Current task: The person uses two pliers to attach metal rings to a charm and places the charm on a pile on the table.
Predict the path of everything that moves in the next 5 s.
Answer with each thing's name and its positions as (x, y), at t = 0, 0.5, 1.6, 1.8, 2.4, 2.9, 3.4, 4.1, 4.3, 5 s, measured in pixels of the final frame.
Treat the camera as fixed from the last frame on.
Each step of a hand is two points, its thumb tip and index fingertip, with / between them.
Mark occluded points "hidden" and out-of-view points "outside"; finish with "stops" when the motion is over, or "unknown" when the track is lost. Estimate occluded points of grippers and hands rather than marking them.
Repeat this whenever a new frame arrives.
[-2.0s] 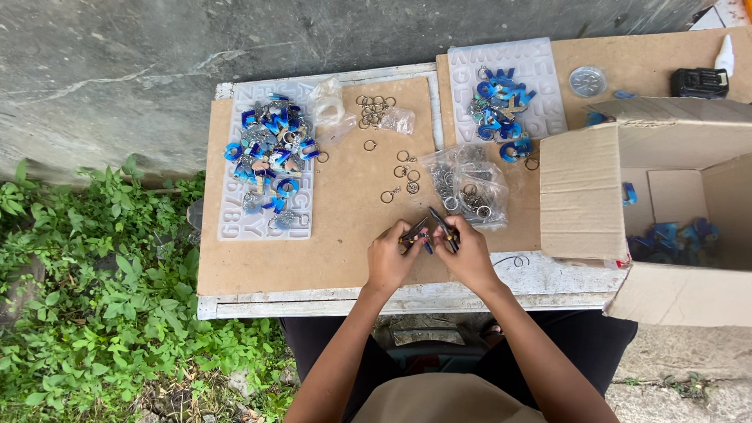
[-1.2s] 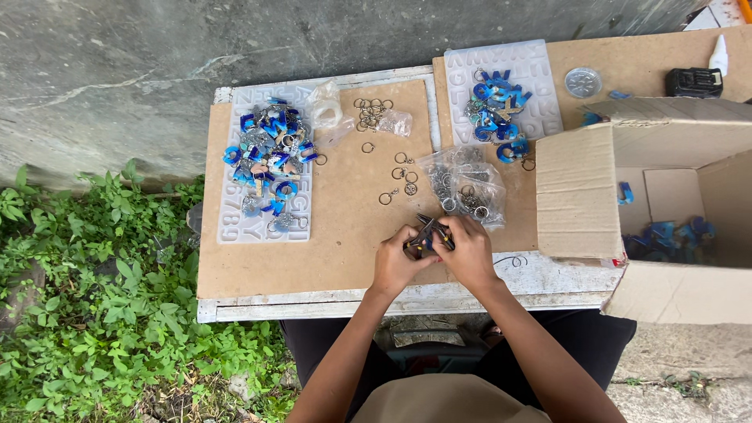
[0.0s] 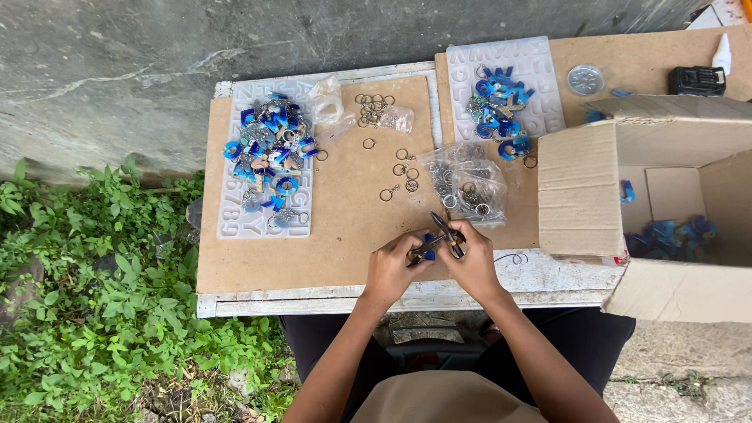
black needle-nose pliers: (421, 249) (407, 237) (406, 234) (404, 233) (398, 233) (400, 232) (396, 233) (405, 243) (409, 250) (410, 250)
black pliers with yellow bands: (449, 235) (444, 237) (434, 241) (430, 240) (429, 239) (427, 242) (427, 241) (435, 230) (439, 236) (442, 237)
blue resin letter charm: (429, 246) (427, 237) (419, 235) (417, 235) (412, 234) (413, 236) (412, 233) (419, 242) stops
left hand: (433, 263)/(421, 247) (427, 243)/(414, 240) (419, 243)/(410, 239) (415, 247)/(409, 239) (413, 245)/(404, 228) (413, 245)/(404, 230) (414, 244)/(403, 228) (418, 247)/(411, 241) (422, 250)/(412, 243) (423, 249)/(423, 244)
right hand: (443, 243)/(443, 231) (434, 244)/(435, 238) (429, 242)/(432, 234) (427, 242)/(429, 232) (425, 242)/(430, 233) (423, 243)/(428, 232) (423, 242)/(429, 232) (429, 240)/(432, 229) (429, 246)/(432, 238) (431, 247)/(435, 236)

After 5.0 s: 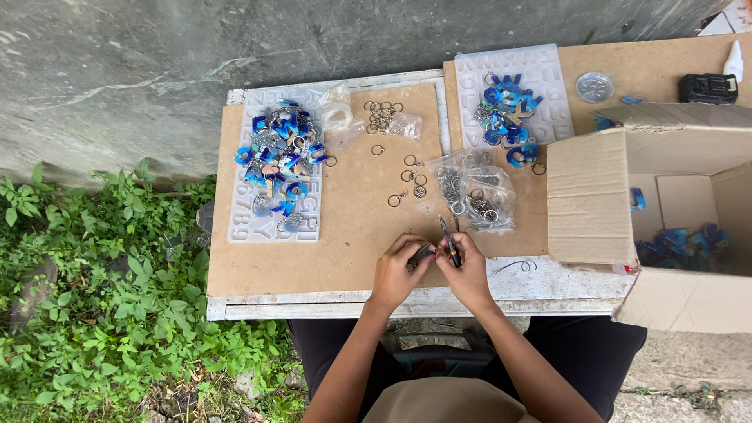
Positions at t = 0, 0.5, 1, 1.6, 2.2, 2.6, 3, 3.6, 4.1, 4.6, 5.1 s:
black needle-nose pliers: (418, 256) (419, 254) (407, 252) (413, 255) (415, 255) (400, 249) (408, 257) (412, 262) (408, 256) (376, 244) (389, 252)
black pliers with yellow bands: (450, 243) (452, 243) (450, 242) (442, 241) (453, 236) (461, 232) (462, 233) (455, 237) (453, 238) (449, 239) (449, 246)
left hand: (432, 255)/(431, 250) (430, 252)/(432, 247) (418, 249)/(421, 241) (426, 252)/(426, 243) (420, 253)/(417, 228) (399, 254)/(398, 243) (407, 258)/(400, 247) (414, 261)/(416, 256) (399, 257)/(406, 246) (382, 249)/(382, 257) (393, 260)/(396, 258)
right hand: (439, 253)/(443, 242) (439, 251)/(443, 242) (437, 250)/(440, 241) (434, 251)/(436, 242) (444, 248)/(445, 235) (449, 241)/(449, 235) (452, 245)/(450, 235) (446, 247)/(445, 235) (444, 248)/(444, 237) (438, 250)/(437, 240) (439, 256)/(439, 246)

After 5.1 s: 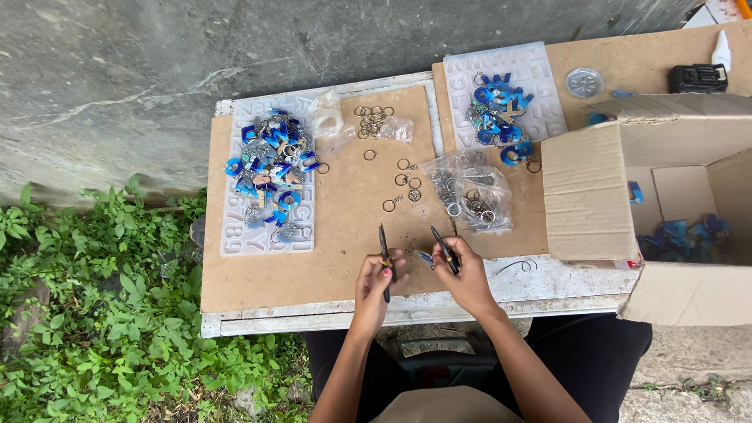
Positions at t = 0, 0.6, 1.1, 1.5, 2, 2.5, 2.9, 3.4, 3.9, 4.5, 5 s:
black needle-nose pliers: (385, 258) (396, 271) (392, 268) (391, 268) (391, 268) stops
black pliers with yellow bands: (447, 250) (441, 242) (435, 248) (433, 249) (435, 250) (432, 251) (431, 252) (444, 250) (438, 270) stops
left hand: (390, 267)/(393, 265) (397, 269)/(398, 280) (393, 270)/(386, 277) (390, 270)/(384, 277) (389, 271)/(384, 278) (389, 271)/(384, 278) (389, 268)/(385, 275) (389, 270)/(381, 278) (393, 275)/(388, 284) (393, 277)/(387, 286) (388, 272)/(380, 281)
right hand: (437, 260)/(436, 251) (435, 253)/(430, 241) (430, 256)/(426, 245) (428, 257)/(425, 246) (428, 259)/(424, 249) (425, 258)/(422, 249) (425, 258)/(421, 248) (434, 255)/(435, 250) (441, 275)/(441, 275) (441, 274)/(434, 277) (446, 269)/(443, 270)

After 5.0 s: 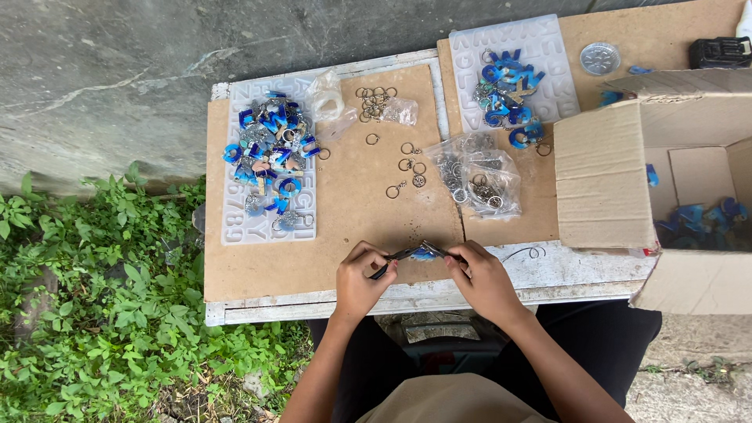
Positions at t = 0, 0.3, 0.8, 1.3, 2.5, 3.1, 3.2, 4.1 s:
left hand: (391, 261)/(383, 271) (390, 260)/(384, 267) (392, 262)/(388, 268) (395, 264)/(388, 273) (404, 268)/(397, 278) stops

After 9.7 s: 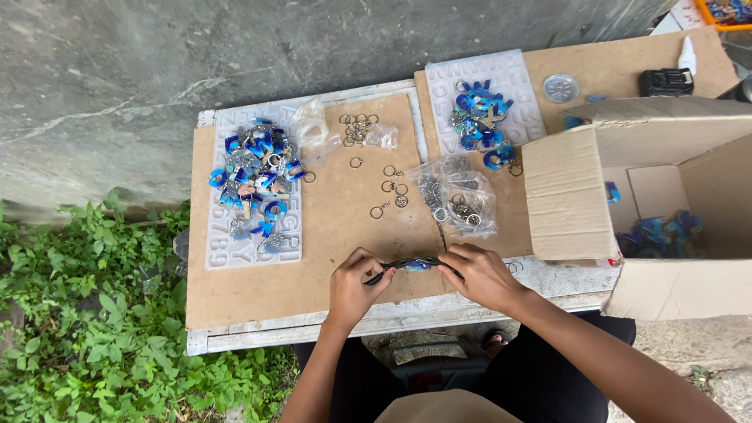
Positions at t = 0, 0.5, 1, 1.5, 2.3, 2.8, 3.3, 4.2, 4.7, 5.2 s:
black needle-nose pliers: (384, 270) (384, 269) (382, 271) (381, 272) (381, 267) (379, 270) (373, 271) (393, 244) (386, 250) (374, 249)
black pliers with yellow bands: (437, 263) (438, 262) (447, 264) (443, 264) (438, 263) (446, 258) (430, 253) (461, 236) (488, 236) (467, 234)
left hand: (390, 270)/(378, 277) (391, 269)/(379, 277) (389, 272)/(378, 279) (388, 272)/(377, 279) (390, 267)/(376, 273) (387, 269)/(377, 276) (378, 271)/(370, 281) (422, 260)/(397, 259) (420, 267)/(392, 267) (398, 258)/(378, 264)
right hand: (443, 267)/(443, 266) (441, 266)/(442, 262) (450, 265)/(446, 262) (446, 266)/(440, 264) (441, 262)/(440, 258) (438, 265)/(439, 255) (417, 257)/(419, 254) (451, 239)/(455, 235) (465, 240)/(477, 234) (449, 242)/(455, 233)

